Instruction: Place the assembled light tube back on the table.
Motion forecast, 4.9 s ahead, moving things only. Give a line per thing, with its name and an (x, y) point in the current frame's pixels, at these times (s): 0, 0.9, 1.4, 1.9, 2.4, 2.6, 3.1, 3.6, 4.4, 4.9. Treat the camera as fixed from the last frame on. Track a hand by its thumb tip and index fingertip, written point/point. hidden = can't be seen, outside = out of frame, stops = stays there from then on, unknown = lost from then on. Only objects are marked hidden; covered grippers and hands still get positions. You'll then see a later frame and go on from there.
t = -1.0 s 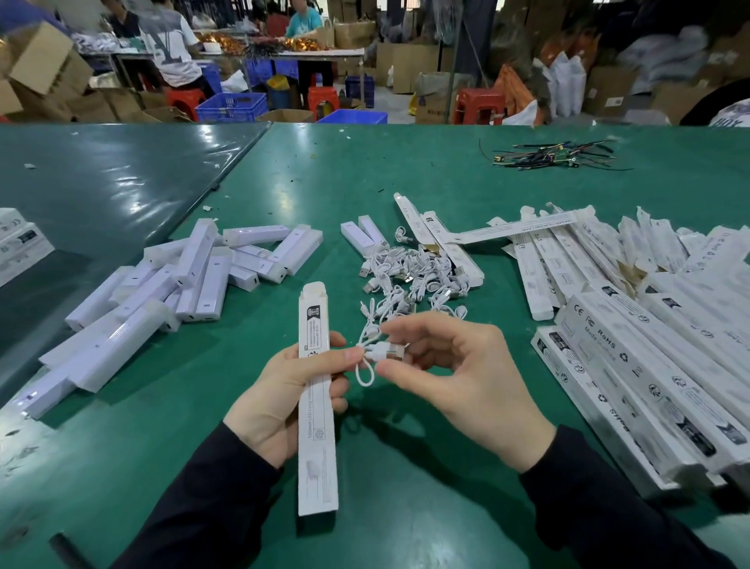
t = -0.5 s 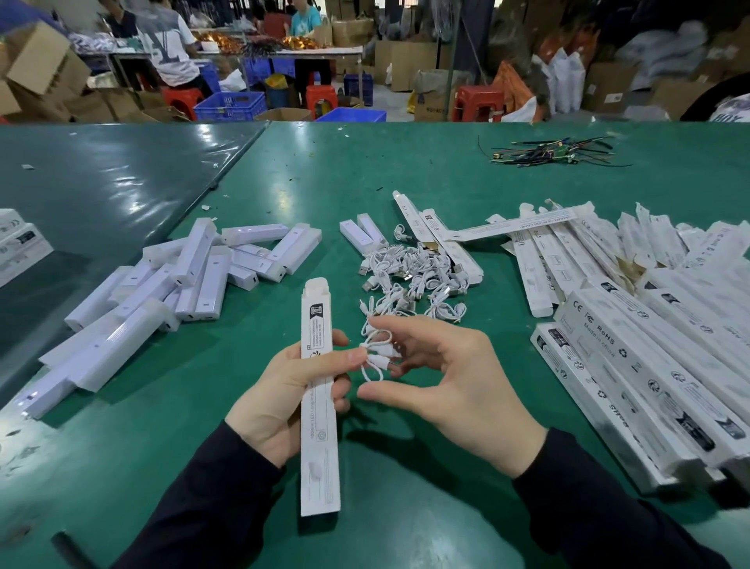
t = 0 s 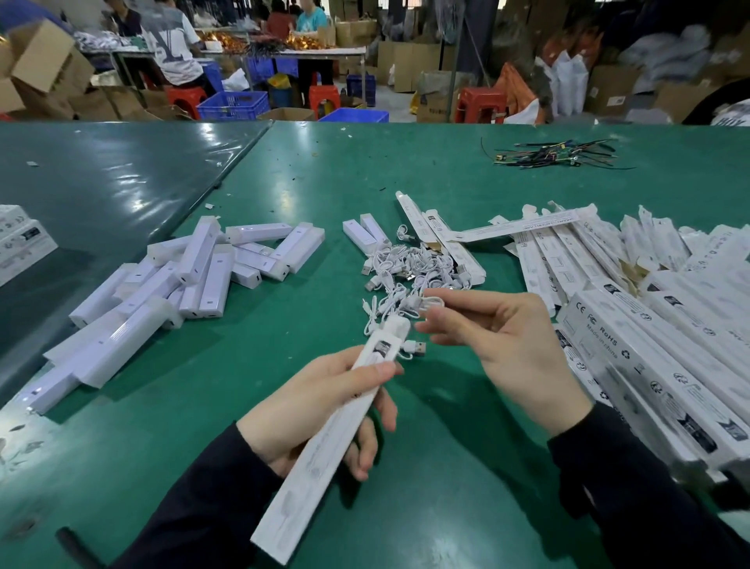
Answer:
long white printed carton: (332, 443) (331, 449) (331, 450) (333, 447) (337, 448) (341, 441) (354, 447) (357, 443) (353, 447) (351, 439)
coiled white USB cable: (416, 306) (414, 325) (412, 335) (407, 338) (405, 344) (405, 340) (408, 333) hidden hidden hidden
left hand: (404, 368)/(399, 373) (401, 387)/(411, 389) (403, 391)/(411, 388) (405, 385)/(414, 380) (404, 386)/(412, 370) (403, 377)/(409, 354) (419, 388)/(405, 322) (418, 388)/(407, 330) (409, 372)/(396, 336) (391, 347)/(392, 342)
right hand: (429, 313)/(423, 292) (432, 324)/(411, 305) (420, 340)/(406, 323) (416, 341)/(407, 336) (413, 333)/(392, 337) (410, 347)/(401, 332) (416, 335)/(412, 318) (413, 328)/(410, 313) (427, 315)/(426, 311) (401, 349)/(393, 337)

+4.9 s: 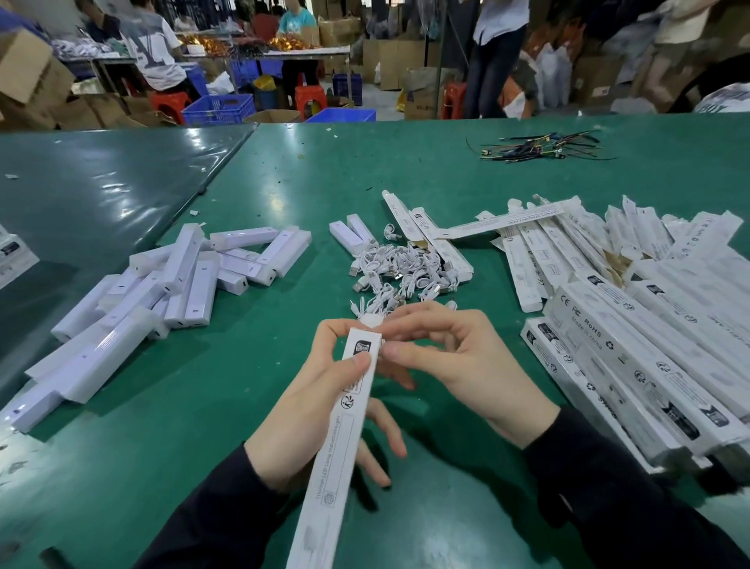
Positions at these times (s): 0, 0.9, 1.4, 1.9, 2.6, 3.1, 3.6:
long white printed carton: (337, 443) (351, 458) (341, 460) (309, 458) (344, 328) (497, 263) outside
left hand: (375, 349)/(375, 344) (395, 368)/(380, 299) (390, 367)/(398, 337) (366, 352)/(371, 315) (335, 307)/(323, 295) (301, 310)/(329, 321) (316, 325)/(340, 336)
right hand: (385, 351)/(377, 339) (388, 341)/(374, 339) (385, 347)/(370, 347) (377, 339)/(355, 352) (396, 316)/(397, 379) (517, 344)/(544, 275) (716, 372)/(704, 326)

